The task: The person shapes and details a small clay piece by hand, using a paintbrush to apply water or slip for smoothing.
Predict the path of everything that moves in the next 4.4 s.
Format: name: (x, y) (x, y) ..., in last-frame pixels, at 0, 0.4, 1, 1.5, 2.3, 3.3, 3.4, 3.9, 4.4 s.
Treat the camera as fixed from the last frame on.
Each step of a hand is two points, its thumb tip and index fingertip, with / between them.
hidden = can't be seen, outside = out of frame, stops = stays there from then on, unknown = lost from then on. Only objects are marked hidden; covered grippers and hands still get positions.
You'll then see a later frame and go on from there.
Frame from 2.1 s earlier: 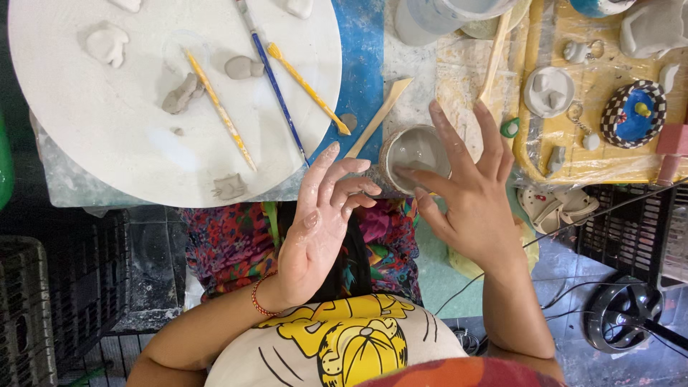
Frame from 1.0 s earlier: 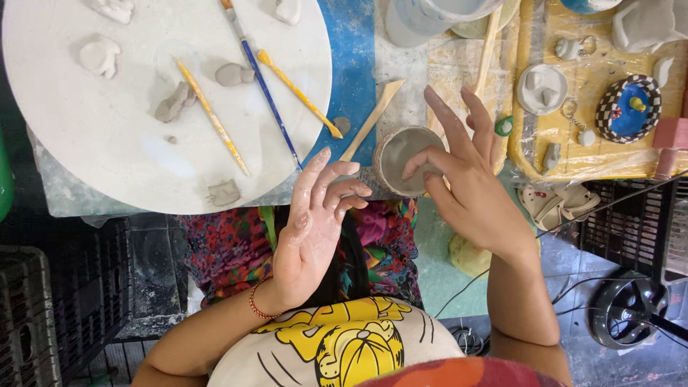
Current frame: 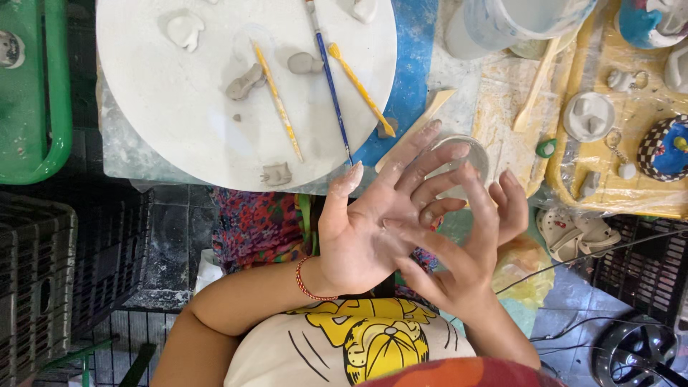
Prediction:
tiny bit of grey clay: (383, 225) (386, 230) (398, 227) (413, 225) (435, 234) (414, 224) (415, 224) (412, 213) (421, 217)
left hand: (356, 163)/(438, 127) (352, 161)/(435, 127) (354, 158)/(438, 134) (393, 180)/(448, 160) (422, 234)/(427, 230) (410, 227)/(418, 227) (411, 226)/(418, 228) (402, 213)/(415, 213) (410, 207)/(433, 211)
right hand: (399, 253)/(406, 228) (393, 235)/(405, 224) (405, 228)/(417, 223) (414, 229)/(432, 219) (430, 238)/(449, 231) (470, 146)/(488, 142) (463, 125)/(479, 124) (461, 163)/(472, 157) (418, 224)/(436, 209)

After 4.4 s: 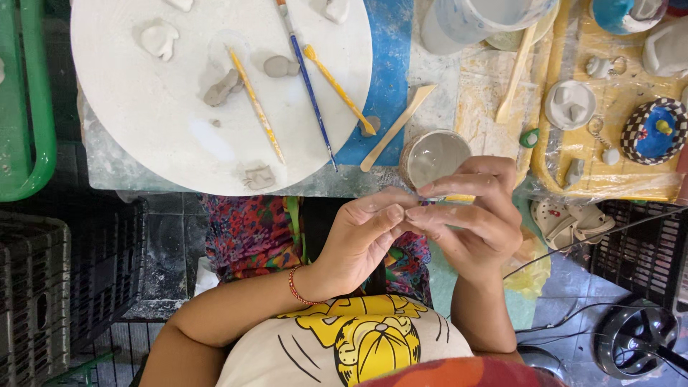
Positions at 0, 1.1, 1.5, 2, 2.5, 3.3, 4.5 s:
tiny bit of grey clay: (405, 216) (375, 226) (364, 229) (366, 237) (384, 250) (298, 166) (292, 180)
left hand: (395, 207)/(418, 209) (324, 159)/(417, 129) (330, 160)/(419, 134) (325, 169)/(412, 146) (277, 260)/(328, 188) (266, 195)/(243, 153) (270, 195)/(249, 160)
right hand: (402, 223)/(418, 208) (376, 290)/(377, 230) (431, 277)/(414, 219) (375, 242)/(384, 233) (370, 255)/(384, 237) (302, 174)/(300, 165) (291, 185)/(293, 176)

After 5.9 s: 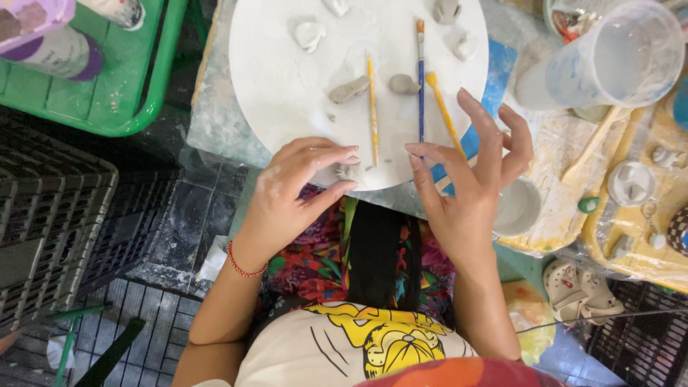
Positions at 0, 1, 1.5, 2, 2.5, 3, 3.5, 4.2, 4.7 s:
small grey sculpted clay figure: (346, 171) (398, 185) (453, 223) (458, 230) (458, 230) (455, 228) (452, 228) (446, 228) (443, 222)
yellow spoon-tipped sculpting tool: (447, 118) (496, 195) (539, 252) (546, 260) (546, 255) (542, 253) stops
left hand: (353, 185)/(351, 151) (395, 198)/(387, 150) (441, 238)/(448, 198) (447, 244)/(455, 207) (448, 244)/(452, 207) (444, 244)/(448, 208) (439, 242)/(440, 209) (435, 242)/(435, 203) (435, 238)/(435, 198)
right hand: (410, 159)/(414, 157) (506, 206)/(507, 203) (555, 250)/(547, 240) (557, 261)/(547, 247) (555, 252)/(546, 242) (549, 250)/(541, 237) (551, 251)/(543, 241) (543, 248)/(540, 239) (546, 245)/(541, 235)

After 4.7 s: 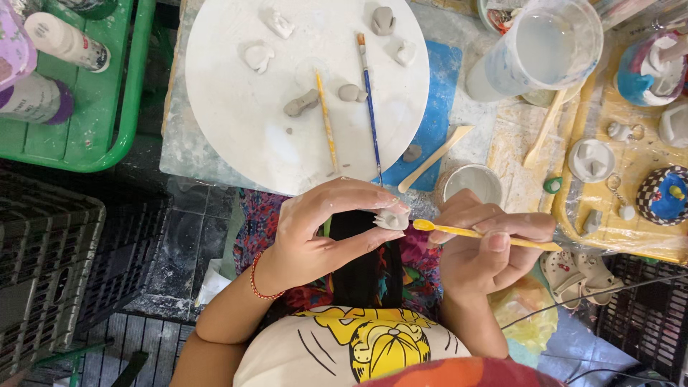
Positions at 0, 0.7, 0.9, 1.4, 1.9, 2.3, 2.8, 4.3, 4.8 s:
small grey sculpted clay figure: (391, 219) (309, 175) (292, 171) (300, 177) (314, 186) (319, 204) (355, 228) (382, 225) (382, 225)
yellow spoon-tipped sculpting tool: (487, 236) (429, 132) (419, 116) (409, 112) stops
left hand: (392, 236)/(382, 198) (319, 189)/(296, 148) (303, 186)/(276, 147) (306, 190)/(285, 153) (323, 198)/(307, 166) (328, 218)/(310, 187) (359, 247)/(348, 217) (373, 243)/(373, 218) (374, 243)/(373, 215)
right hand: (498, 232)/(497, 222) (401, 143)/(406, 116) (391, 141)/(395, 109) (338, 187)/(334, 171) (340, 188)/(346, 181) (376, 197)/(385, 193) (390, 235)/(424, 230) (397, 231)/(426, 237) (390, 234)/(421, 236)

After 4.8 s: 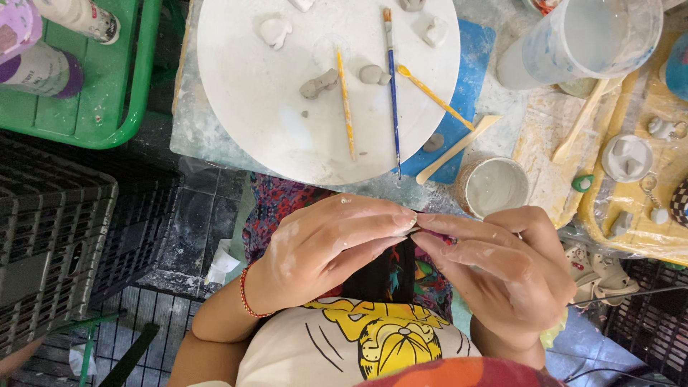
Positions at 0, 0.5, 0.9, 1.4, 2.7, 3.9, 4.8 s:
small grey sculpted clay figure: (409, 226) (409, 224) (372, 205) (329, 153) (336, 155) stops
left hand: (396, 243)/(400, 214) (398, 241)/(402, 215) (376, 223)/(369, 187) (336, 167)/(321, 128) (421, 253)/(434, 228) (419, 245)/(433, 221) (418, 242)/(434, 221)
right hand: (414, 233)/(450, 239) (411, 229)/(454, 232) (449, 192)/(476, 192) (371, 160)/(373, 149) (510, 203)/(508, 191) (493, 206)/(503, 201) (495, 190)/(509, 186)

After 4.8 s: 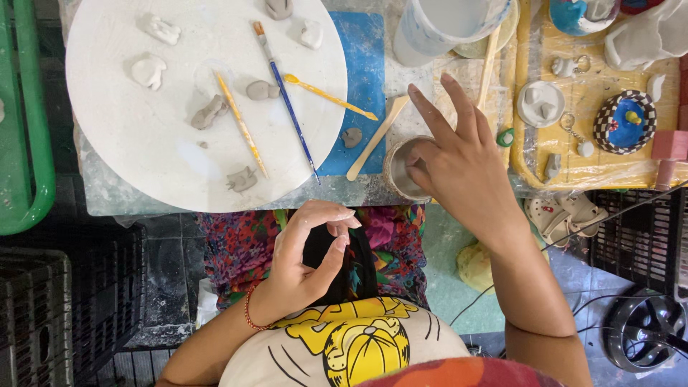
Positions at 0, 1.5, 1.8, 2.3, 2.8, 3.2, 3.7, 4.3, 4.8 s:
left hand: (343, 239)/(346, 215) (271, 164)/(371, 103) (279, 161)/(377, 106) (275, 163)/(376, 106) (284, 159)/(380, 105) (285, 162)/(380, 108) (282, 160)/(378, 106) (277, 162)/(373, 113) (281, 163)/(376, 114)
right hand: (415, 166)/(426, 159) (357, 281)/(360, 229) (360, 284)/(364, 229) (366, 286)/(361, 229) (368, 247)/(383, 220) (359, 236)/(370, 224) (359, 232)/(372, 222) (363, 263)/(366, 223) (359, 271)/(367, 220)

